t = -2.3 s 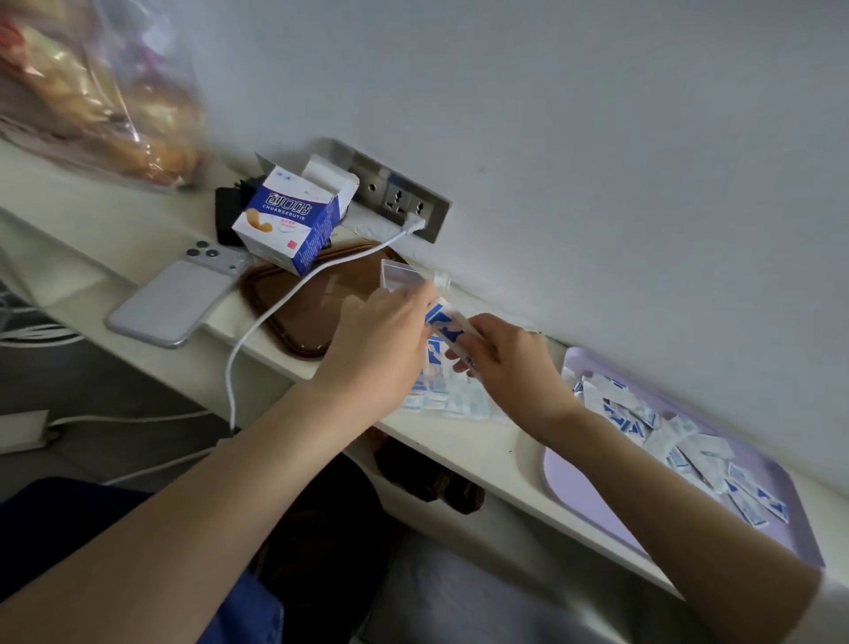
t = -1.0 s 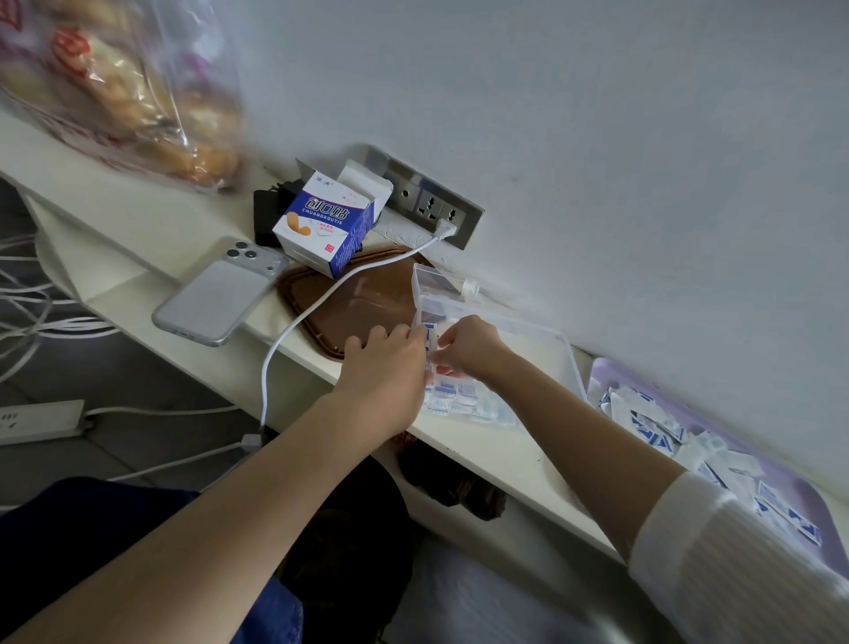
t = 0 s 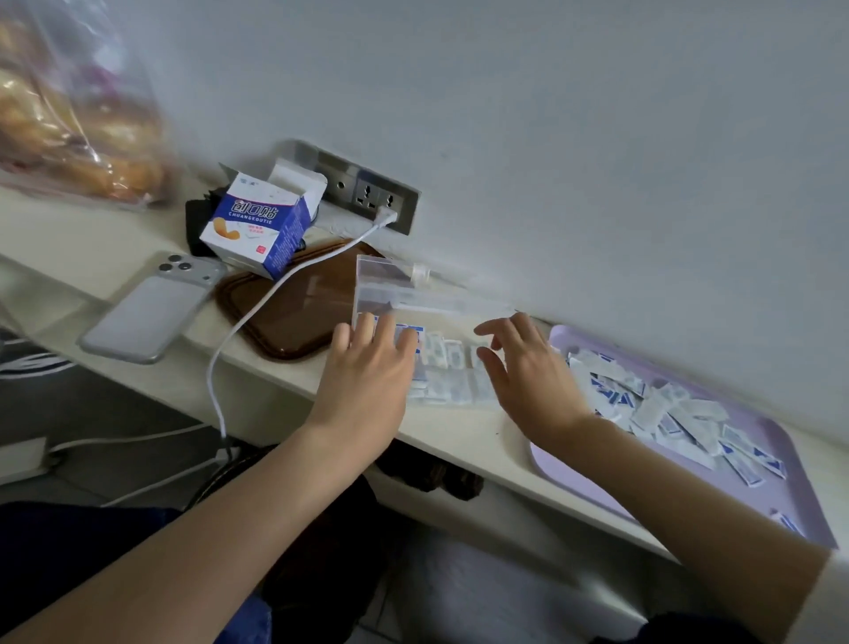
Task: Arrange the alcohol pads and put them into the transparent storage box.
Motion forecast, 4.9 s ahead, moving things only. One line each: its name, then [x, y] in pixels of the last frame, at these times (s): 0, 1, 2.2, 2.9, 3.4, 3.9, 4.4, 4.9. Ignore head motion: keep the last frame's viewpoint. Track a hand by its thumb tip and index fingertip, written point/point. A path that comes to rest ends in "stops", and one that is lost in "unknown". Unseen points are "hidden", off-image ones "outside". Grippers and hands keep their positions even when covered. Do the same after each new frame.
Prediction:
small stack of blue-and-white alcohol pads: hidden [599, 396] [621, 376] [610, 428] [624, 424] [622, 423] [625, 446] [620, 443]
left hand: [376, 392]/[391, 360] [564, 414]/[578, 391] [569, 430]/[595, 410] [574, 444]/[582, 422] [599, 427]/[595, 417] [619, 423]/[625, 401] [620, 443]/[611, 434] [593, 435]/[594, 430]
right hand: [483, 346]/[477, 330] [609, 427]/[624, 382] [629, 380]/[634, 364] [641, 437]/[633, 434] [638, 432]/[647, 447] [641, 435]/[621, 418] [633, 460]/[626, 437] [648, 463]/[630, 424]

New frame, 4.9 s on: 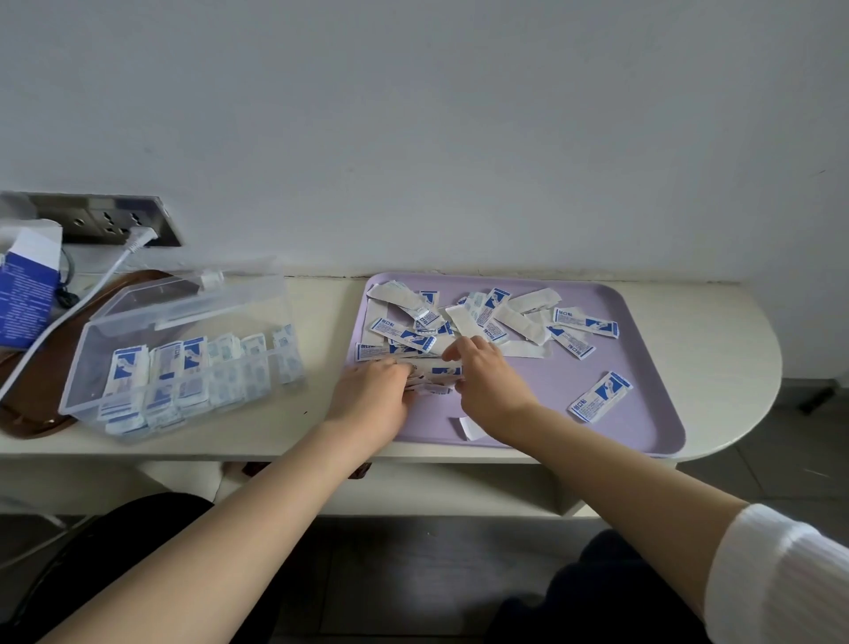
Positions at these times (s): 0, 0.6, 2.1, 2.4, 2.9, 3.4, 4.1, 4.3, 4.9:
small stack of blue-and-white alcohol pads: [434, 372] [424, 377] [415, 386] [407, 396] [418, 394] [427, 388] [413, 385] [397, 389] [311, 418]
left hand: [401, 375]/[408, 369] [398, 375]/[402, 362] [387, 396]/[384, 371] [347, 400]/[374, 385] [413, 402]/[403, 382] [393, 406]/[407, 383] [389, 392]/[397, 394] [364, 391]/[388, 403] [287, 414]/[302, 427]
right hand: [468, 380]/[446, 348] [436, 385]/[413, 359] [442, 381]/[426, 377] [433, 389]/[421, 383] [430, 390]/[420, 386] [447, 415]/[428, 369] [434, 375]/[423, 376] [417, 385]/[408, 391] [341, 412]/[337, 422]

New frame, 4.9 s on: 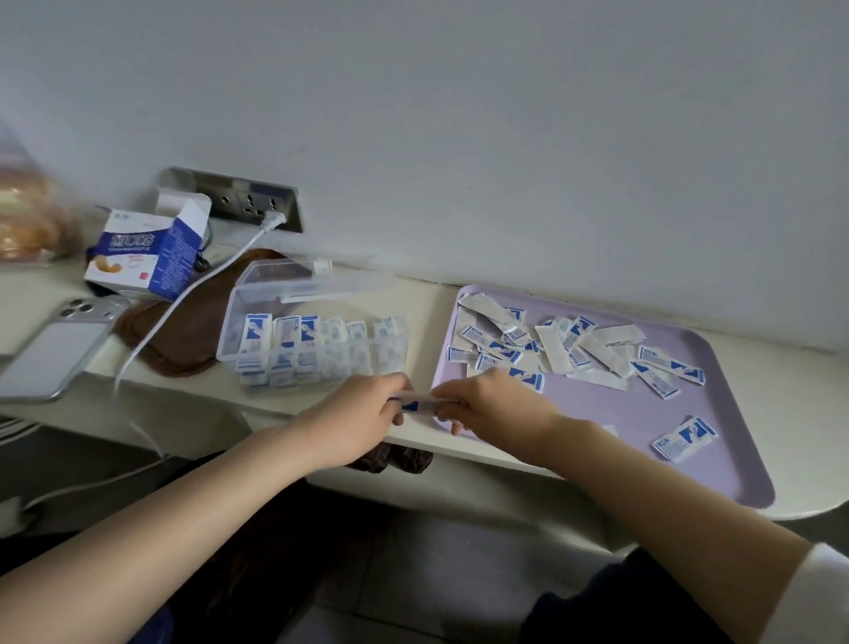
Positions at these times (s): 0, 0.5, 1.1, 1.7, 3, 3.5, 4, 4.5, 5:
small stack of blue-and-white alcohol pads: [419, 404] [348, 414] [273, 329] [359, 294] [356, 335] stops
left hand: [399, 395]/[410, 410] [304, 408]/[321, 408] [238, 320]/[252, 307] [273, 334]/[280, 323] [264, 336]/[283, 327] [264, 334]/[283, 329] [311, 362]/[320, 349] [435, 407]/[453, 386] [459, 379]/[465, 366]
right hand: [445, 403]/[438, 412] [357, 417]/[357, 415] [264, 323]/[278, 336] [351, 278]/[359, 291] [348, 327]/[366, 333] [355, 313]/[370, 331] [427, 309]/[429, 295] [490, 382]/[497, 340] [487, 363]/[493, 333]

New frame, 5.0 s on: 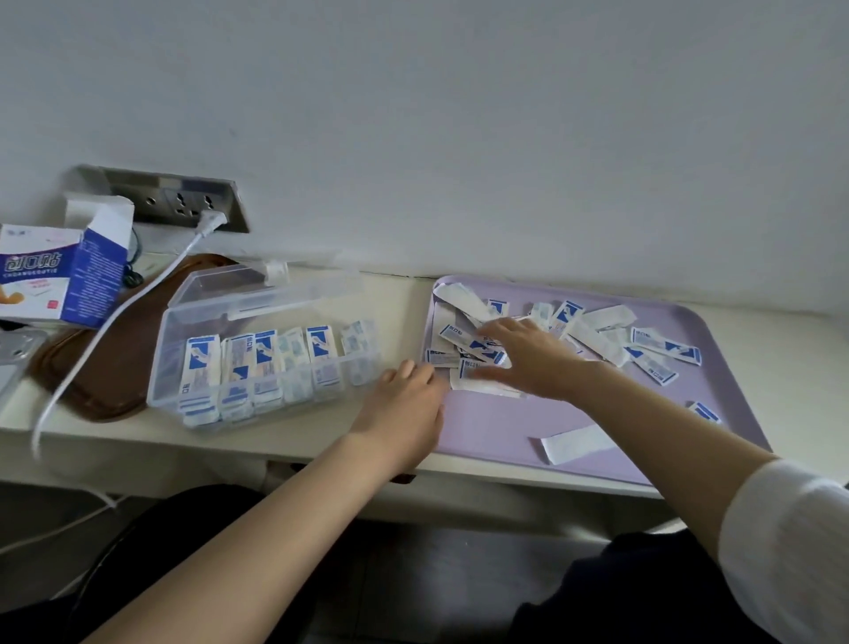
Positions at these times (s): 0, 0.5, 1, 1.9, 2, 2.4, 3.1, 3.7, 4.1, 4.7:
small stack of blue-and-white alcohol pads: [478, 351] [476, 379] [489, 380] [498, 384] [500, 386] [501, 386] [502, 360] [509, 385] [512, 393] [518, 378]
left hand: [441, 390]/[447, 373] [435, 383]/[442, 370] [498, 400]/[463, 362] [485, 417]/[467, 409] [485, 416]/[471, 407] [487, 427]/[472, 411] [483, 346]/[474, 361] [493, 376]/[491, 389] [500, 383]/[494, 385] [499, 369]/[500, 354]
right hand: [471, 366]/[474, 330] [467, 395]/[460, 364] [492, 396]/[481, 354] [514, 418]/[500, 358] [515, 418]/[505, 357] [523, 426]/[511, 364] [533, 385]/[526, 380] [526, 380]/[529, 351] [521, 393]/[522, 375] [537, 383]/[533, 390]

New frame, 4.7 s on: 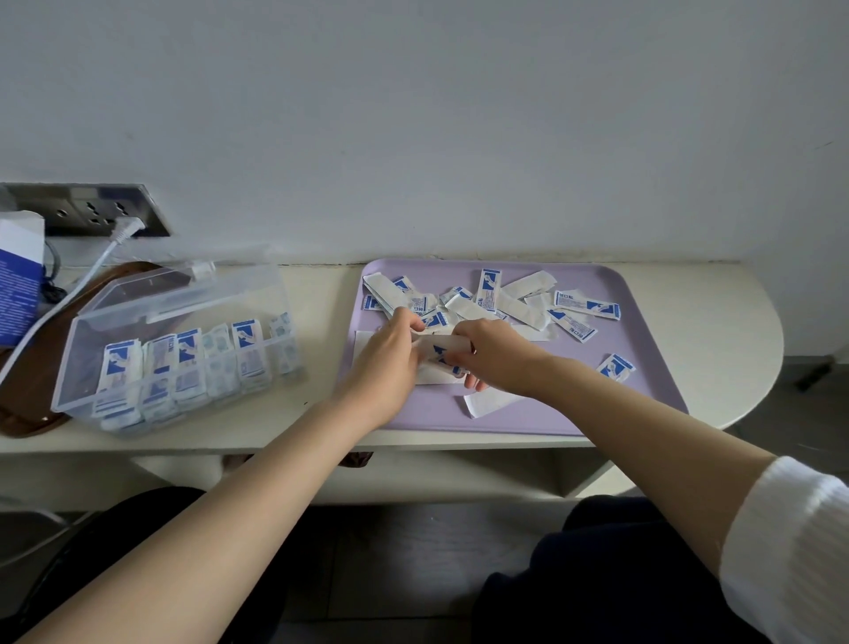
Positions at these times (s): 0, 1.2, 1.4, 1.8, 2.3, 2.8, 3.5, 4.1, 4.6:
small stack of blue-and-white alcohol pads: [442, 349] [430, 377] [425, 378] [419, 382] [401, 358] [328, 400] [200, 403] [147, 382] [106, 346]
left hand: [417, 342]/[419, 328] [409, 377]/[406, 366] [388, 394]/[408, 367] [389, 397]/[402, 378] [370, 365]/[402, 360] [305, 413]/[319, 409] [175, 394]/[170, 393] [102, 363]/[110, 361] [46, 347]/[47, 327]
right hand: [454, 352]/[453, 359] [450, 371]/[434, 364] [432, 382]/[417, 356] [429, 385]/[412, 365] [413, 356]/[406, 359] [350, 399]/[326, 391] [243, 403]/[216, 416] [157, 387]/[144, 400] [77, 335]/[135, 359]

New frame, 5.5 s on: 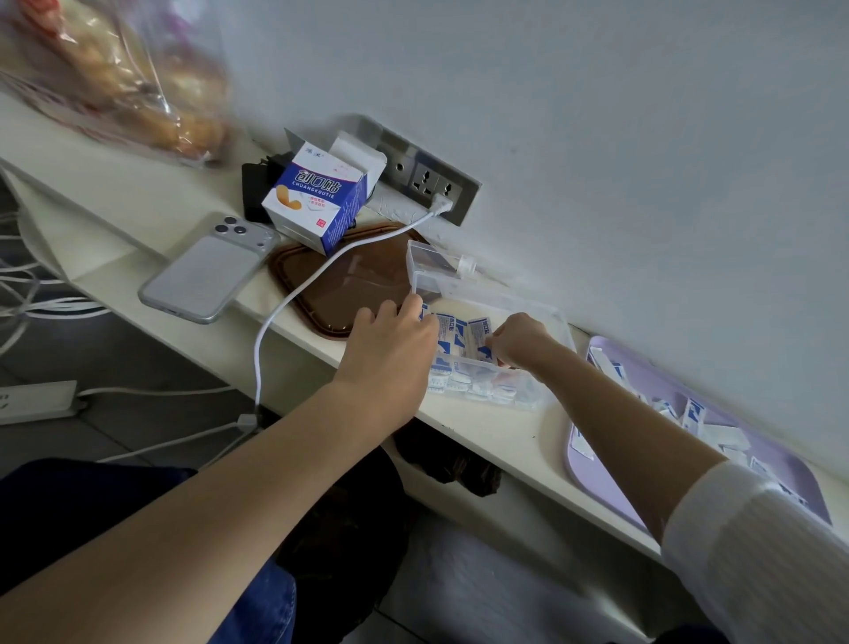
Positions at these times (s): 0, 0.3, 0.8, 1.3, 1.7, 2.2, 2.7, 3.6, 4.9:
small bunch of white-backed alcohol pads: [606, 368] [606, 368] [606, 368] [606, 368] [606, 368] [606, 368] [607, 375] [630, 400] [621, 473]
left hand: [429, 344]/[434, 319] [435, 344]/[437, 316] [430, 339]/[434, 306] [435, 341]/[436, 307] [478, 378]/[498, 351] [578, 467]/[587, 447] [577, 434]/[593, 414] [615, 420]/[613, 392] [612, 479]/[603, 461]
right hand: [492, 338]/[494, 350] [489, 343]/[495, 349] [471, 319]/[466, 330] [465, 310]/[458, 311] [580, 366]/[578, 348] [633, 428]/[643, 399] [602, 388]/[630, 363] [668, 409]/[656, 404] [644, 503]/[628, 455]

